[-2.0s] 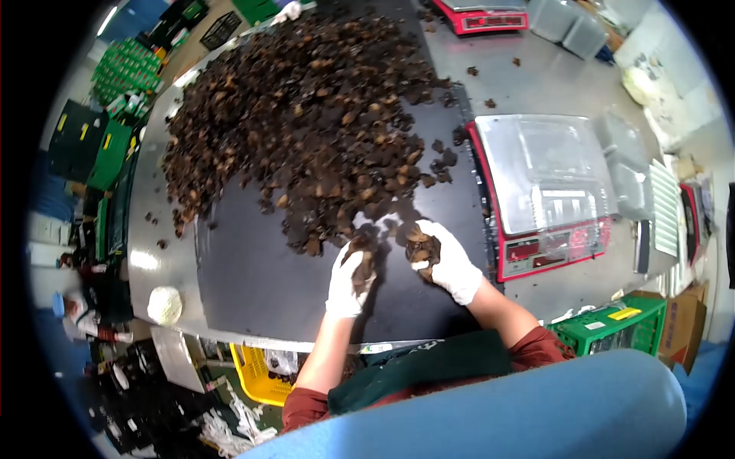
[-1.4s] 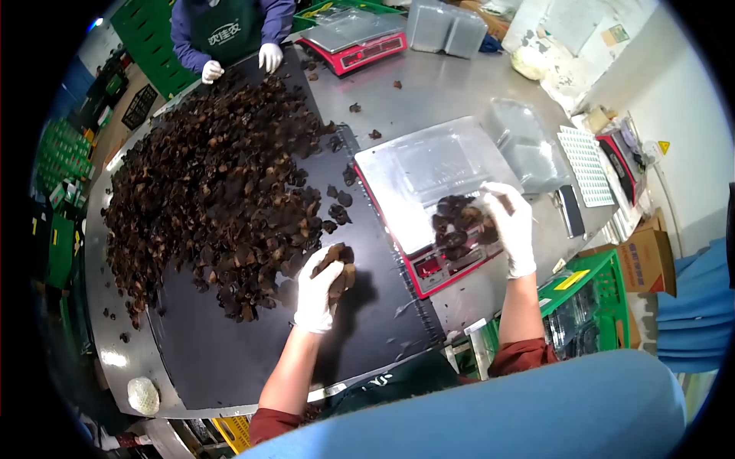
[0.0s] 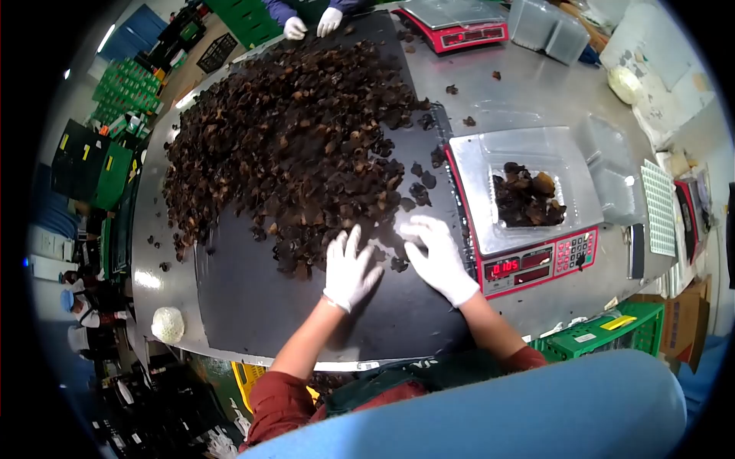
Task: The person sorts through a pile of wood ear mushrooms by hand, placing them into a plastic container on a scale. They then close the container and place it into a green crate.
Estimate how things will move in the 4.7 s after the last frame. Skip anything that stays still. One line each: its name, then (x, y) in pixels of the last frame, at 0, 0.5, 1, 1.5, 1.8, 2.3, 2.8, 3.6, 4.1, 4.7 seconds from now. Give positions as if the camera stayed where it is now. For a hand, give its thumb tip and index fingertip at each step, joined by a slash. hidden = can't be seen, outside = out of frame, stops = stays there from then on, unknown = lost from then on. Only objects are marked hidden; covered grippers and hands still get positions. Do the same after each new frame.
handful of wood ear mushrooms: hidden (399, 260) (390, 256) (408, 272) (423, 264) (536, 190) (546, 198) hidden hidden hidden
handful of wood ear mushrooms: hidden (348, 307) (336, 290) (324, 273) (313, 282) (345, 266) (459, 176) (537, 192) hidden hidden
left hand: (378, 267)/(370, 244) (359, 319)/(335, 299) (367, 285)/(356, 270) (331, 269)/(326, 263) (296, 270)/(304, 269) (327, 247)/(342, 247) (439, 145)/(463, 155) (417, 229)/(423, 216) (284, 289)/(287, 284) (309, 321)/(301, 308)
right hand: (411, 245)/(408, 230) (399, 272)/(399, 257) (381, 262)/(382, 249) (407, 276)/(405, 266) (412, 250)/(408, 250) (532, 196)/(543, 174) (582, 212)/(587, 196) (565, 215)/(571, 199) (558, 251)/(574, 250) (486, 234)/(490, 232)

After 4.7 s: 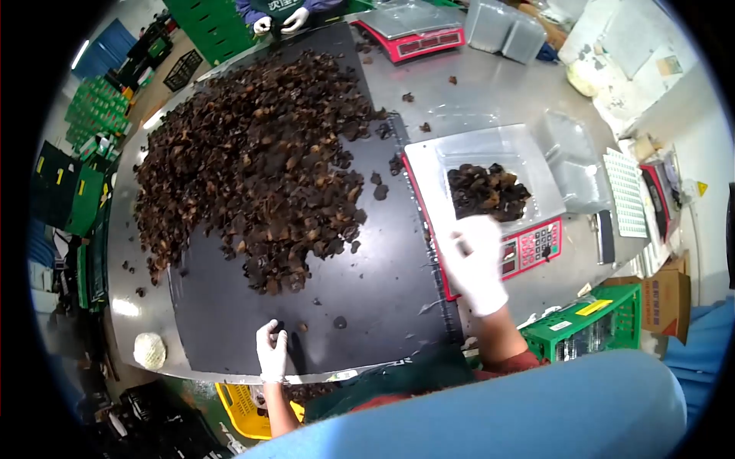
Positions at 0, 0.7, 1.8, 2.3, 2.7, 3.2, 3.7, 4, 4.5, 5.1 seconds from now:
handful of wood ear mushrooms: hidden hidden hidden (349, 292) (388, 276) (347, 299) (522, 204) hidden hidden hidden
handful of wood ear mushrooms: hidden hidden hidden (299, 308) (317, 291) (308, 293) (422, 211) (486, 177) hidden hidden
left hand: (284, 335)/(275, 323) (297, 337)/(290, 330) (340, 335)/(331, 320) (302, 307)/(298, 296) (323, 291)/(316, 284) (296, 288)/(306, 282) (430, 214)/(435, 194) (472, 201)/(499, 181) (481, 224)/(492, 185) (476, 220)/(466, 177)
right hand: (444, 235)/(447, 232) (500, 224)/(507, 211) (350, 246)/(344, 233) (355, 280)/(353, 280) (395, 253)/(375, 253) (346, 304)/(347, 294) (514, 205)/(519, 190) (524, 195)/(536, 176) (512, 170)/(512, 153) (528, 142)/(525, 135)

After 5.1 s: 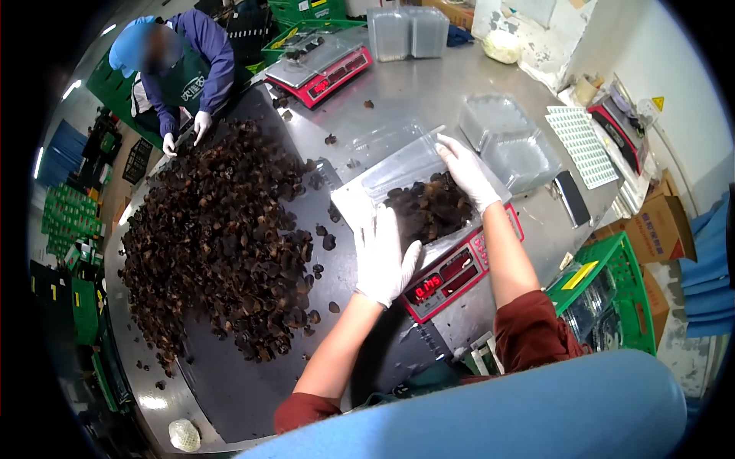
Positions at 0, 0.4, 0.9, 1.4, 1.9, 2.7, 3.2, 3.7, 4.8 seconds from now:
clear plastic clamshell container: (416, 189) (422, 209) (415, 239) (413, 319) (488, 319) (591, 353) (614, 337) hidden hidden
clear plastic clamshell container: hidden hidden hidden (509, 145) (509, 145) (509, 145) (509, 145) (509, 138) (425, 208)
left hand: (411, 245)/(386, 209) (358, 236)/(368, 226) (379, 286)/(372, 276) (370, 309)/(367, 290) (449, 360)/(452, 317) (459, 345)/(465, 323) (382, 358)/(382, 338) (295, 377)/(288, 365) (282, 349)/(258, 338)
right hand: (444, 146)/(443, 137) (473, 199)/(474, 179) (468, 258)/(470, 249) (461, 282)/(462, 285) (529, 331)/(538, 284) (598, 368)/(595, 368) (568, 256)/(568, 242) (530, 177)/(525, 170) (424, 285)/(410, 268)

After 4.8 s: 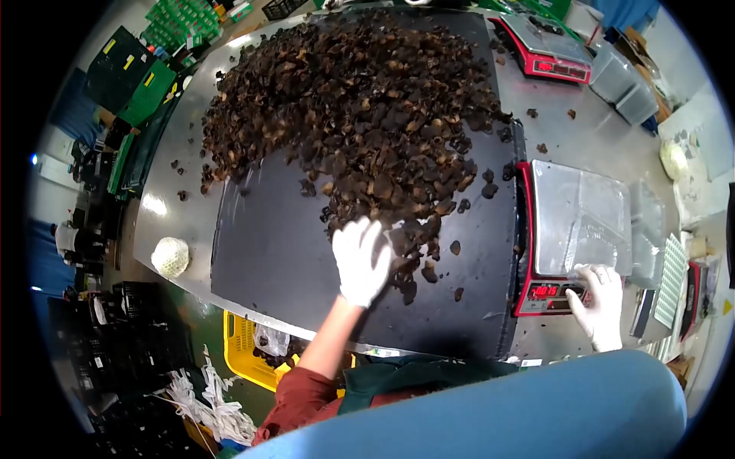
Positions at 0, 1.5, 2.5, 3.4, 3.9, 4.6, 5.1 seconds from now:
left hand: (388, 251)/(375, 224) (289, 235)/(286, 231) (393, 281)/(390, 255) (392, 322)/(379, 295) (376, 324)/(377, 316) (372, 259)/(362, 240) (388, 282)/(377, 260)
right hand: (574, 291)/(579, 271) (477, 311)/(476, 302) (416, 289)/(417, 256) (445, 287)/(446, 265) (431, 273)/(432, 268) (375, 241)/(374, 232) (405, 286)/(404, 258)

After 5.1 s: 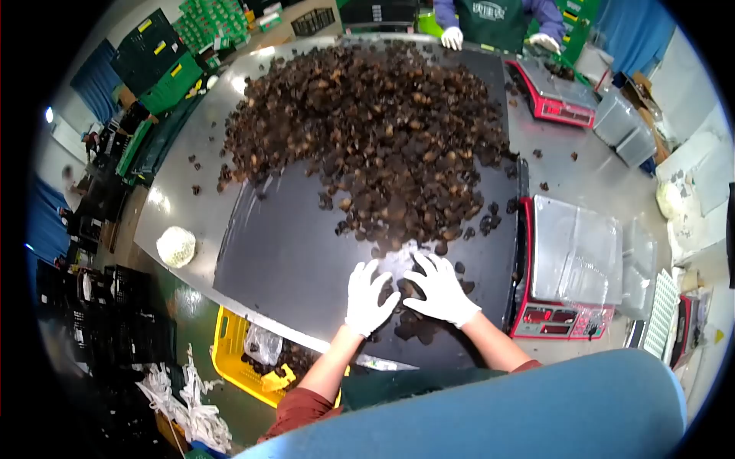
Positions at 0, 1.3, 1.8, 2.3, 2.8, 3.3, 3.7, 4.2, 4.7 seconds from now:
clear plastic clamshell container: (593, 271) (593, 271) (593, 271) (593, 271) (579, 264) stops
handful of wood ear mushrooms: (418, 321) (442, 273) (553, 276) (592, 279) (617, 297) (617, 297) hidden hidden hidden
handful of wood ear mushrooms: hidden (401, 289) (384, 278) (451, 269) (598, 268) (593, 269) hidden hidden hidden
left hand: (393, 296)/(386, 274) (405, 297)/(407, 282) (378, 258)/(392, 259) (450, 245)/(464, 249) (600, 282)/(604, 263) (554, 237)/(563, 218) (453, 293)/(457, 268) (401, 273)/(401, 258) (397, 263)/(390, 247)
right hand: (410, 301)/(412, 275) (438, 282)/(438, 271) (544, 275)/(536, 263) (595, 290)/(614, 271) (599, 303)/(608, 286) (610, 310)/(620, 297) (553, 326)/(559, 311) (450, 259)/(446, 249) (414, 270)/(417, 264)

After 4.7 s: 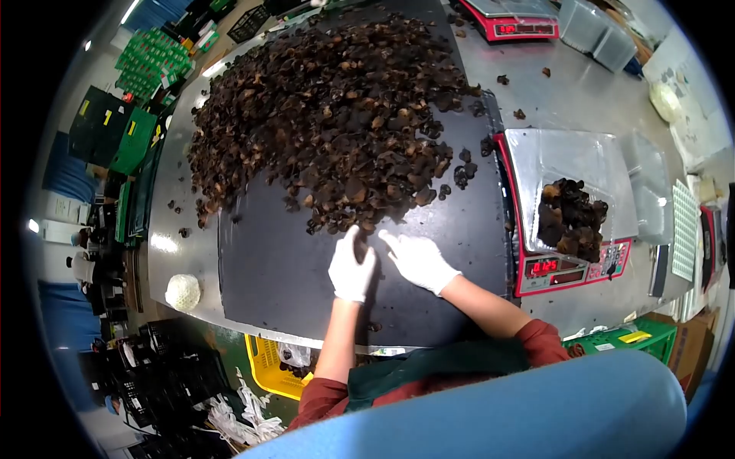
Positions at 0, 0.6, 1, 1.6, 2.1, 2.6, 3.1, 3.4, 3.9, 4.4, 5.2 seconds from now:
clear plastic clamshell container: (571, 201) (571, 201) (571, 201) (571, 201) (571, 201) (582, 191) (570, 223) (564, 232) (565, 225) (562, 225) (558, 307)
handful of wood ear mushrooms: (361, 246) (308, 266) (317, 283) (553, 221) (574, 218) hidden hidden hidden hidden hidden hidden
left hand: (371, 248)/(359, 234) (298, 253)/(306, 249) (305, 272)/(314, 266) (567, 236)/(573, 206) (540, 208)/(540, 160) (556, 244)/(567, 194) (530, 238)/(529, 218) (527, 251)/(527, 237) (521, 234)/(522, 220) (521, 209)/(519, 197) (525, 312)/(554, 271)
right hand: (391, 251)/(393, 243) (381, 253)/(373, 249) (363, 255)/(360, 254) (607, 236)/(608, 227) (632, 230)/(629, 214) (624, 179)/(626, 162) (612, 252)/(616, 240) (599, 274)/(600, 266) (610, 269)/(606, 255) (622, 255)/(607, 243) (591, 328)/(613, 293)

